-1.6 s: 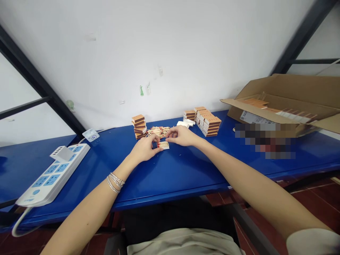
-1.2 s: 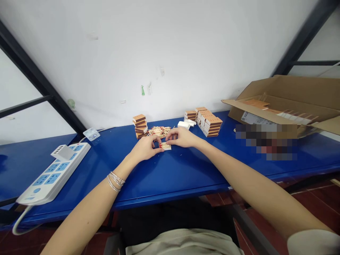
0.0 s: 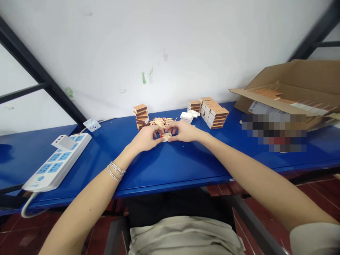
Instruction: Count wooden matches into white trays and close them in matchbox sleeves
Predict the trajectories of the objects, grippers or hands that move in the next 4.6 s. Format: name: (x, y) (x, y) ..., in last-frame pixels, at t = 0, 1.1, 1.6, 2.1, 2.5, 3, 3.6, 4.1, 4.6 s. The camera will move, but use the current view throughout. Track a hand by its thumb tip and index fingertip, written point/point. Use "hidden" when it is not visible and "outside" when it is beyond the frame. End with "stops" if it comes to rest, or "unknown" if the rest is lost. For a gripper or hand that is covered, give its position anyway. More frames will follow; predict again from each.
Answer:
white tray of matches: (166, 137) (164, 137) (164, 138) (164, 137) (167, 130) (171, 119) (174, 120) (166, 138) (167, 134)
orange matchbox sleeve: (140, 108) (140, 108) (140, 108) (140, 108) (147, 115) (158, 119) (158, 117) (156, 120) (153, 122)
left hand: (163, 139)/(163, 135) (164, 142)/(163, 135) (162, 134)/(159, 129) (139, 109)/(134, 104) (146, 117)/(144, 110) (156, 125)/(153, 116) (154, 121)/(152, 115) (151, 115)/(160, 120) (149, 112)/(160, 122)
right hand: (169, 141)/(165, 133) (167, 142)/(165, 135) (167, 139)/(167, 137) (165, 142)/(163, 133) (168, 134)/(167, 125) (171, 124)/(171, 114) (174, 124)/(175, 116) (168, 143)/(165, 134) (169, 137)/(166, 128)

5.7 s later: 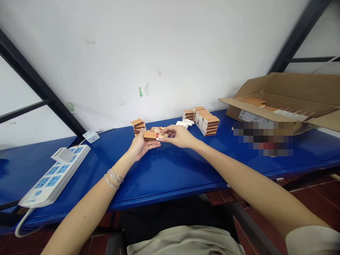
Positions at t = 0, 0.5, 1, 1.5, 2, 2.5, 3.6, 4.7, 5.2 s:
orange matchbox sleeve: (150, 135) (152, 137) (152, 138) (155, 140) (156, 140) stops
left hand: (144, 129)/(155, 131) (147, 131)/(153, 132) (150, 133)/(155, 132) (155, 133)/(161, 134) (154, 133)/(160, 133) (157, 134)/(163, 133) (157, 134)/(161, 134) (162, 135)/(159, 137) (169, 147)/(163, 131)
right hand: (161, 140)/(161, 135) (162, 137)/(162, 136) (162, 137)/(162, 135) (162, 134)/(161, 132) (162, 132)/(161, 132) stops

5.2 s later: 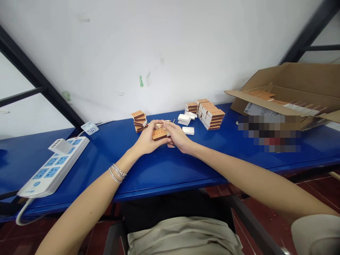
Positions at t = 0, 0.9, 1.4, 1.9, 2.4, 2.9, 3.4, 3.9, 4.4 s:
orange matchbox sleeve: (159, 134) (161, 133) (158, 132) (157, 131) (158, 132) (156, 130) (155, 130) (157, 130) (163, 125)
left hand: (170, 141)/(164, 124) (170, 138)/(165, 121) (168, 139)/(163, 120) (167, 138)/(163, 120) (168, 139)/(163, 121) (165, 134)/(157, 124) (164, 132)/(155, 125) (165, 134)/(158, 125) (165, 134)/(157, 122)
right hand: (162, 122)/(163, 128) (164, 122)/(156, 123) (164, 129)/(159, 125) (163, 128)/(159, 125) (164, 129)/(160, 124) (164, 124)/(163, 125) (160, 126)/(158, 128) (159, 129)/(161, 127) (166, 133)/(162, 122)

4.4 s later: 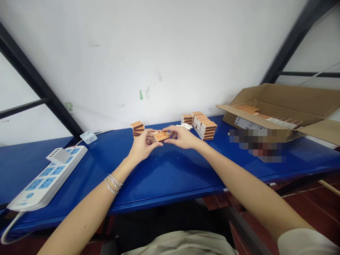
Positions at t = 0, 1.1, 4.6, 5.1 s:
orange matchbox sleeve: (161, 136) (184, 113) (188, 114) (188, 114)
left hand: (163, 144)/(156, 133) (166, 151)/(161, 141) unknown
right hand: (164, 143)/(160, 133) (188, 120)/(180, 113) (169, 144)/(165, 142) (168, 146)/(166, 144)

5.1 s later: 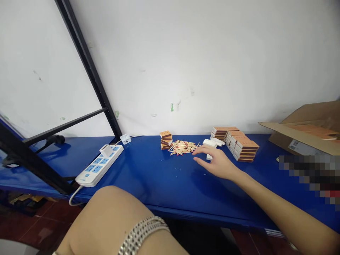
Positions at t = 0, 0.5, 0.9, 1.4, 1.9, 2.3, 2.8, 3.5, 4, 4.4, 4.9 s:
small bunch of red-tipped matches: hidden hidden hidden hidden hidden (184, 158) (194, 167) (198, 179) (195, 175) (188, 168) (187, 166)
right hand: (196, 157)/(194, 155) (203, 149)/(199, 148) (209, 152)/(207, 146) (197, 154)/(194, 152) (185, 152)/(181, 152) (188, 149)/(185, 147) (200, 167)/(195, 166) (196, 167)/(194, 168) (198, 179)/(195, 176) (192, 170)/(191, 169) (190, 167)/(189, 167)

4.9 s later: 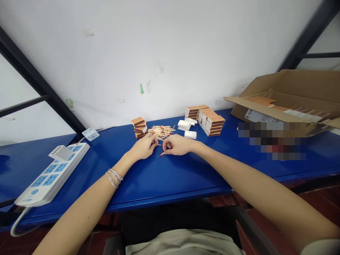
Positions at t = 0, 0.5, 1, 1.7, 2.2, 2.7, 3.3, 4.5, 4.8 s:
red-tipped wooden match: (159, 145) (158, 137) (162, 143) (162, 143) (159, 138) (160, 137) (158, 140) (160, 142) (160, 142)
left hand: (155, 144)/(156, 145) (161, 133)/(157, 137) (148, 140)/(148, 140) (149, 141)/(148, 142) (159, 137)/(157, 140) (161, 137)/(158, 139) (159, 136)/(155, 137) (153, 142)/(152, 144) (158, 140)/(156, 141)
right hand: (166, 153)/(166, 153) (158, 141)/(160, 139) (166, 146)/(164, 145) (166, 146)/(163, 146) (159, 140)/(158, 140) (160, 137)/(160, 139) (162, 144)/(160, 142) (167, 146)/(165, 146) (167, 147)/(164, 147)

